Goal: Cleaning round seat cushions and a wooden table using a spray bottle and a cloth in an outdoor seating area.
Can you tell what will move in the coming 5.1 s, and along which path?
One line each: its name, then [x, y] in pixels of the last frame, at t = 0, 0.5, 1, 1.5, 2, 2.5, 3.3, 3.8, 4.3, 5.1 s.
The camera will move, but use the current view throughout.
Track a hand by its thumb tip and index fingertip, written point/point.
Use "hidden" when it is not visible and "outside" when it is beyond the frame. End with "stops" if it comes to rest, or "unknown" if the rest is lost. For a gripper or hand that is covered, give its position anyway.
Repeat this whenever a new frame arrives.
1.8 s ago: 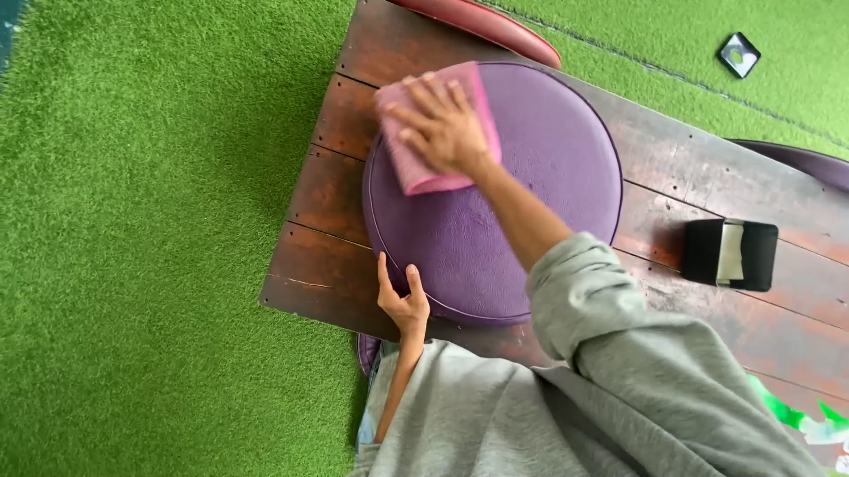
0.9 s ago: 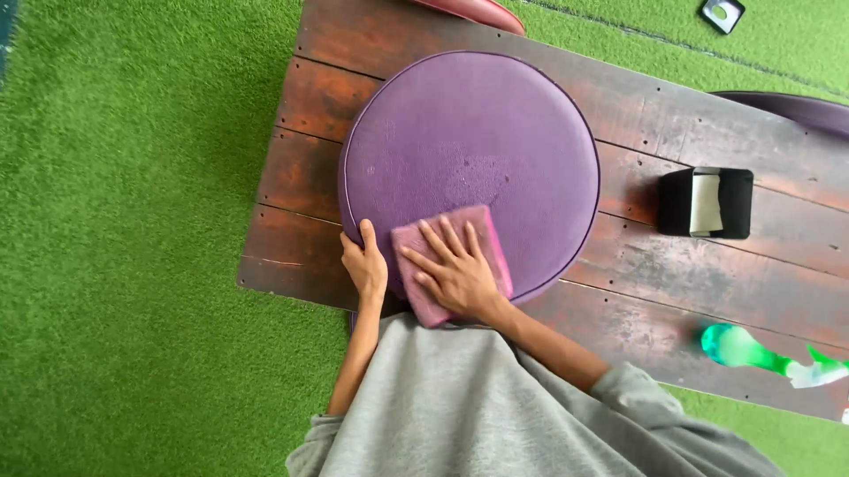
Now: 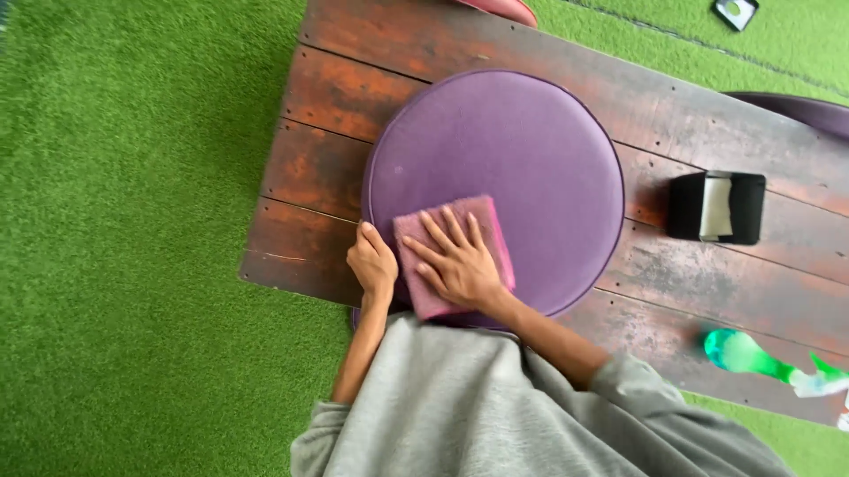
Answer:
folded pink cloth: [452, 256] [549, 103] [542, 102] [384, 174] [591, 176] [469, 289] [427, 209] [448, 140] [462, 249] [516, 156]
left hand: [363, 225]/[367, 221] [365, 228]/[366, 221] [370, 227]/[364, 220] [368, 233]/[376, 243] [367, 225]/[368, 219] [364, 221]/[366, 215] [377, 216]/[375, 213] [379, 214]/[377, 209] [378, 217]/[374, 211] [384, 176]/[369, 160]
right hand: [416, 269]/[404, 242] [530, 68]/[542, 50] [513, 70]/[533, 48] [336, 200]/[335, 174] [563, 163]/[574, 133] [432, 320]/[418, 292] [395, 234]/[378, 200] [416, 157]/[409, 119] [432, 277]/[417, 238] [476, 159]/[487, 120]

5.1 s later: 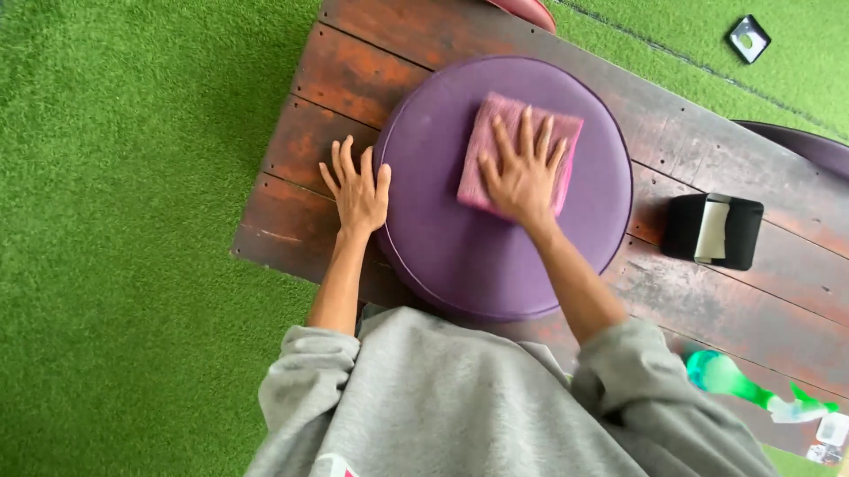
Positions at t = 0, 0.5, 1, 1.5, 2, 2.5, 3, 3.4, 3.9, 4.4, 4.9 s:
round purple seat cushion: [503, 187] [506, 189] [504, 186] [508, 182] [511, 180] [509, 182] [510, 177] [512, 160] [511, 173] [507, 185] [516, 167]
folded pink cloth: [520, 158] [498, 143] [462, 255] [585, 111] [528, 221] [540, 260] [617, 175] [525, 106] [624, 142] [570, 274] [577, 108]
left hand: [386, 166]/[373, 149] [391, 168]/[383, 139] [402, 170]/[381, 137] [402, 168]/[381, 137] [404, 169]/[381, 140] [405, 168]/[382, 138] [403, 169]/[381, 139] [402, 165]/[380, 136] [402, 166]/[381, 139] [403, 169]/[386, 138] [407, 168]/[408, 132]
right hand: [480, 157]/[494, 119] [466, 146]/[470, 116] [428, 279]/[417, 242] [554, 98]/[578, 69] [493, 228]/[501, 191] [499, 259]/[520, 228] [594, 160]/[624, 141] [491, 100]/[505, 68] [607, 134]/[626, 102] [541, 268]/[567, 245] [541, 93]/[570, 70]

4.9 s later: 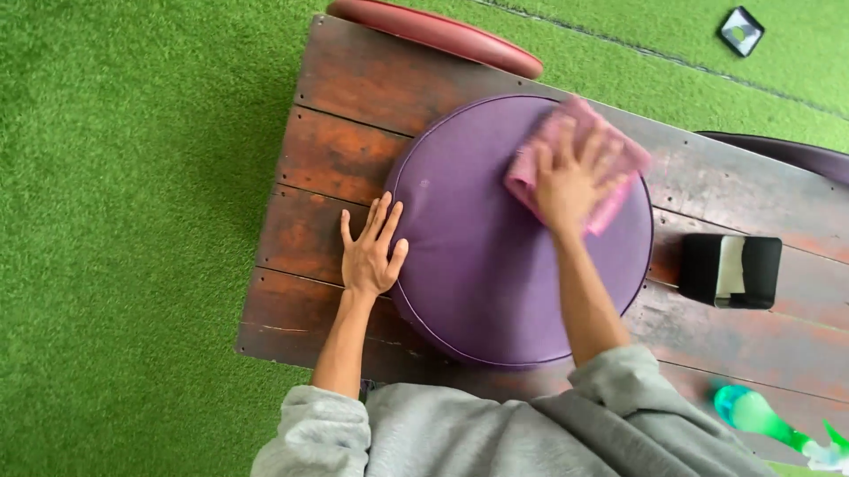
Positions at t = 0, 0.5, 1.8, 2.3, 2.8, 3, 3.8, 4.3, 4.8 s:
round purple seat cushion: [519, 231] [519, 227] [529, 249] [534, 240] [538, 243] [537, 246] [530, 240] [563, 230] [519, 289]
folded pink cloth: [577, 166] [510, 121] [580, 320] [480, 291] [479, 289] [544, 281] [637, 379] stops
left hand: [405, 241]/[401, 203] [405, 236]/[401, 201] [411, 260]/[392, 228] [416, 259]/[393, 229] [435, 270]/[394, 233] [435, 270]/[395, 235] [421, 232]/[381, 211] [426, 240]/[374, 194] [368, 247]/[381, 229]
right hand: [537, 149]/[566, 122] [467, 147]/[483, 75] [551, 330]/[558, 297] [453, 311]/[446, 276] [505, 280]/[532, 279] [580, 286]/[605, 296] [633, 347]/[632, 344] [736, 298]/[711, 274] [630, 323]/[643, 294]

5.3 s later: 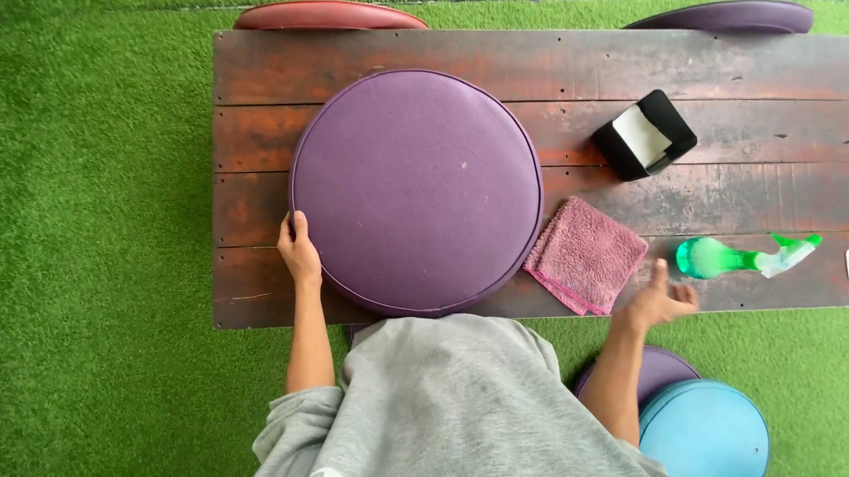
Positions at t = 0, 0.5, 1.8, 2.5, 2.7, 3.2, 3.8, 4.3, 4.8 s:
green spray bottle: [735, 258] [704, 266] [533, 296] [494, 272] [504, 269] [562, 287] [658, 278] [702, 278] [693, 284]
right hand: [658, 258]/[685, 283] [741, 234]/[759, 222] [521, 267]/[522, 275] [479, 246]/[478, 248] [491, 241]/[493, 244] [545, 252]/[547, 265] [693, 255]/[690, 245] [687, 263]/[732, 279] [593, 267]/[626, 283]

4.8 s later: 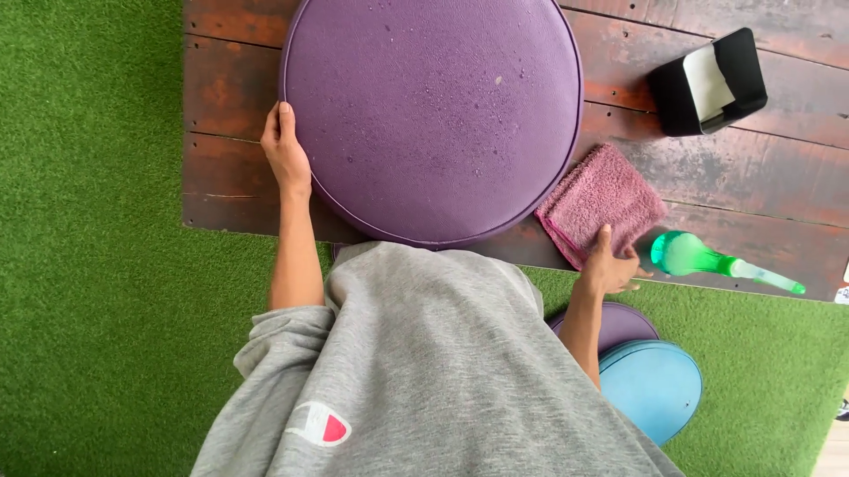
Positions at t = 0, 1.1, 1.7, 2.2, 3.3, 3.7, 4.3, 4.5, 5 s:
round purple seat cushion: [431, 101] [429, 106] [413, 106] [399, 93] [422, 92] stops
folded pink cloth: [600, 205] [496, 204] [367, 197] [315, 115] [539, 26] [548, 160] [382, 181] [336, 116] outside
left hand: [286, 102]/[286, 97] [278, 108]/[278, 97] [240, 134]/[276, 101] [228, 143]/[275, 107] [303, 121]/[274, 108] [298, 119]/[271, 106] [238, 133]/[275, 105] [237, 136]/[279, 112] [293, 122]/[274, 108]
right hand: [602, 224]/[630, 246] [457, 240]/[447, 201] [309, 224]/[299, 180] [238, 98]/[246, 50] outside [519, 139]/[536, 102] [325, 195]/[317, 151] [272, 114]/[266, 67] outside

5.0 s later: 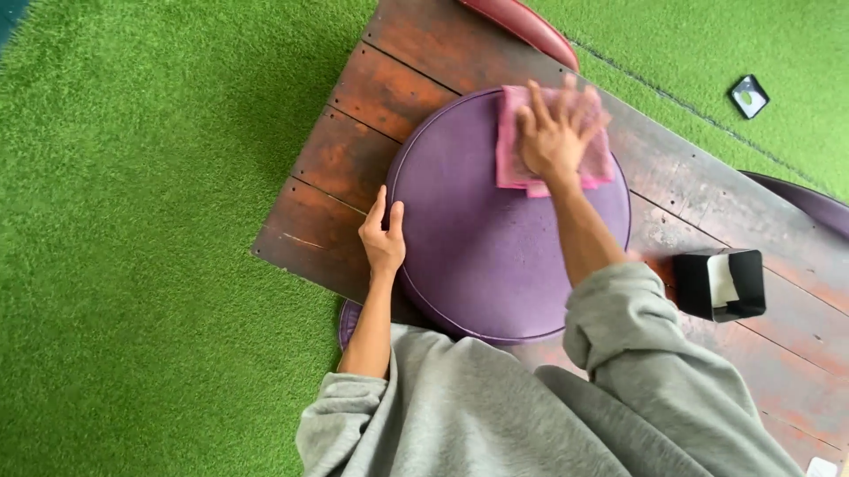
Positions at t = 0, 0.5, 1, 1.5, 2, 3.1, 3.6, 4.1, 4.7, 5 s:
round purple seat cushion: [508, 215] [507, 203] [512, 208] [515, 208] [514, 212] [520, 211] [522, 226] [518, 232] [519, 226] [519, 224]
folded pink cloth: [553, 139] [561, 289] [548, 180] [501, 279] [560, 146] [456, 183] [533, 148] [441, 250] [499, 135] [449, 273]
left hand: [398, 202]/[384, 185] [397, 199]/[384, 181] [399, 201]/[386, 184] [384, 200]/[392, 182] [401, 206]/[392, 184] [392, 200]/[391, 190] [407, 193]/[405, 184] [366, 193]/[398, 193] [405, 232]/[405, 191] [403, 222]/[407, 186]
right hand: [522, 108]/[532, 81] [531, 269]/[543, 240] [514, 157]/[521, 129] [457, 279]/[455, 249] [528, 125]/[528, 99] [412, 170]/[409, 137] [489, 132]/[514, 100] [401, 273]/[385, 240] [455, 131]/[458, 102] [407, 298]/[393, 264]

